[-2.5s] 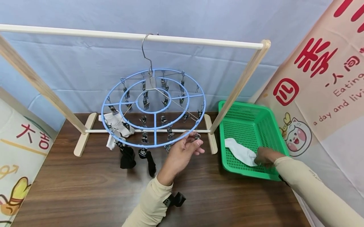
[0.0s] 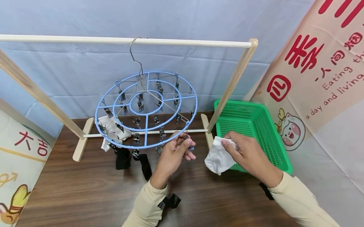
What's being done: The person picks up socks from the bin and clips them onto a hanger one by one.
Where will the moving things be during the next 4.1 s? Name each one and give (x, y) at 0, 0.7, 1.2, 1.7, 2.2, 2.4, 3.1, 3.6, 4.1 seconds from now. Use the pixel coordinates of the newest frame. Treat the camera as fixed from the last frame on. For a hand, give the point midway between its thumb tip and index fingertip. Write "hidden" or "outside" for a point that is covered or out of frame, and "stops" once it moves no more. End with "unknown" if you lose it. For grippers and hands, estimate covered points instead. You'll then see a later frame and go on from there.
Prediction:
white sock: (219, 156) (207, 166) (199, 169) (194, 175) (182, 179) (179, 181) (178, 178) (174, 179) (172, 177)
left hand: (195, 139) (184, 145) (179, 150) (177, 155) (167, 160) (166, 160) (162, 157) stops
right hand: (226, 144) (212, 155) (203, 159) (196, 165) (186, 172) (183, 174) (179, 170) (174, 171) (171, 168)

